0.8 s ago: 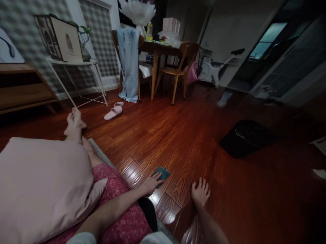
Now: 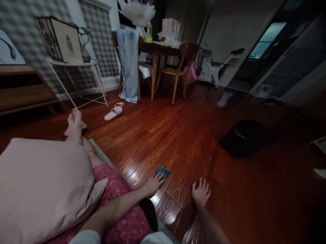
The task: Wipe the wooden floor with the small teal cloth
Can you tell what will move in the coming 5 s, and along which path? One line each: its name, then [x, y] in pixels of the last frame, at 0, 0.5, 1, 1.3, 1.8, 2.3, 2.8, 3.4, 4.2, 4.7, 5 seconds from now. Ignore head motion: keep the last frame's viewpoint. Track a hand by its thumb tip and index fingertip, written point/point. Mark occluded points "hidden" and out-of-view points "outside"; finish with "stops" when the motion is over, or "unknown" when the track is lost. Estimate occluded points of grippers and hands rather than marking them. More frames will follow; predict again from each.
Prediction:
small teal cloth: [161, 174] [127, 156] [164, 175] [152, 162] [148, 162] [167, 186] [165, 185] [200, 202] [189, 190] [206, 210] [186, 189]
left hand: [159, 188]/[165, 179] [132, 163]/[133, 155] [160, 188]/[166, 180] [148, 173]/[155, 166] [149, 177]/[152, 166] [157, 191]/[162, 177] [147, 187]/[155, 176] [145, 186]/[152, 176] stops
right hand: [196, 184]/[201, 178] [196, 183]/[201, 178] [196, 184]/[201, 178] [196, 183]/[201, 178] [196, 183]/[201, 178] [196, 182]/[201, 177] [155, 190]/[162, 180] [188, 198]/[195, 193] [179, 192]/[183, 183] [194, 211]/[200, 201] [178, 195]/[181, 184]

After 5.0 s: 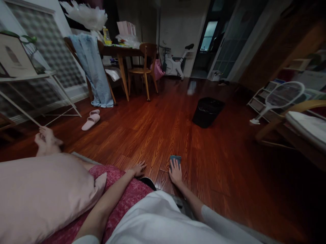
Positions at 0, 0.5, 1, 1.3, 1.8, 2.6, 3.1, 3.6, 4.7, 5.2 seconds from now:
small teal cloth: [175, 162] [200, 169] [168, 165] [195, 164] [166, 166] [179, 169] [196, 162] [172, 170] [165, 164] [193, 165]
right hand: [171, 169]/[171, 161] [191, 173]/[194, 166] [163, 171]/[161, 163] [185, 167]/[187, 161] [159, 174]/[159, 165] [170, 174]/[173, 167] [186, 165]/[189, 159] [162, 177]/[164, 168] [159, 173]/[159, 165] [184, 170]/[186, 163]

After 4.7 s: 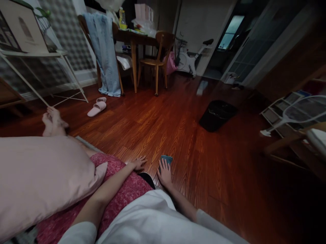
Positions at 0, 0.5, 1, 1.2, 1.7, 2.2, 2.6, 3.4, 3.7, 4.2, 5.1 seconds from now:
small teal cloth: [166, 162] [194, 167] [165, 160] [185, 159] [182, 170] [203, 168] [193, 176] [224, 189] [189, 173] [217, 180] [183, 167]
left hand: [143, 170]/[147, 160] [143, 170]/[147, 160] [143, 169]/[147, 160] [143, 169]/[147, 160] [143, 169]/[147, 160] [142, 169]/[146, 160] [153, 173]/[161, 167] [156, 180]/[166, 168] [156, 181]/[165, 169] unknown
right hand: [158, 169]/[159, 161] [183, 170]/[187, 164] [159, 167]/[159, 159] [177, 163]/[179, 157] [172, 173]/[175, 166] [192, 168]/[196, 163] [181, 177]/[186, 171] [209, 183]/[216, 181] [179, 176]/[183, 168] [204, 179]/[207, 174] [179, 175]/[177, 166]

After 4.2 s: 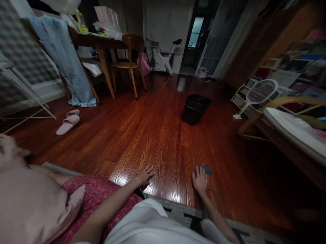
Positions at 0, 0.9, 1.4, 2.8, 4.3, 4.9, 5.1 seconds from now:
small teal cloth: [205, 171] [173, 166] [201, 165] [172, 166] [168, 166] [182, 162] [173, 163]
right hand: [193, 173]/[196, 167] [170, 176]/[167, 167] [189, 162]/[194, 158] [168, 174]/[166, 166] [163, 176]/[161, 167] [172, 165]/[175, 159] [165, 171]/[166, 163]

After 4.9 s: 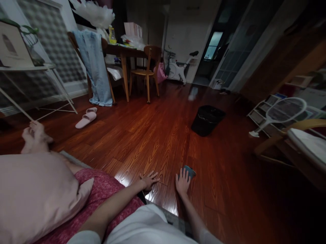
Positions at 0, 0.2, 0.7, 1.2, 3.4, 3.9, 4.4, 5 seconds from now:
small teal cloth: [188, 173] [179, 172] [191, 173] [177, 183] [184, 172] [184, 173] [158, 169] [157, 170]
right hand: [177, 175]/[181, 169] [169, 179]/[171, 171] [181, 175]/[184, 169] [172, 195]/[170, 184] [176, 176]/[177, 169] [174, 175]/[177, 168] [168, 169]/[168, 162] [188, 174]/[190, 167]

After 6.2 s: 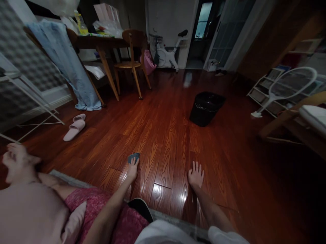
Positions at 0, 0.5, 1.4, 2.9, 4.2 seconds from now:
small teal cloth: [133, 159] [160, 175] [161, 176] [151, 172] [148, 169]
left hand: [134, 171]/[139, 159] [154, 192]/[164, 179] [157, 191]/[165, 179] [150, 186]/[155, 174] [147, 181]/[153, 170]

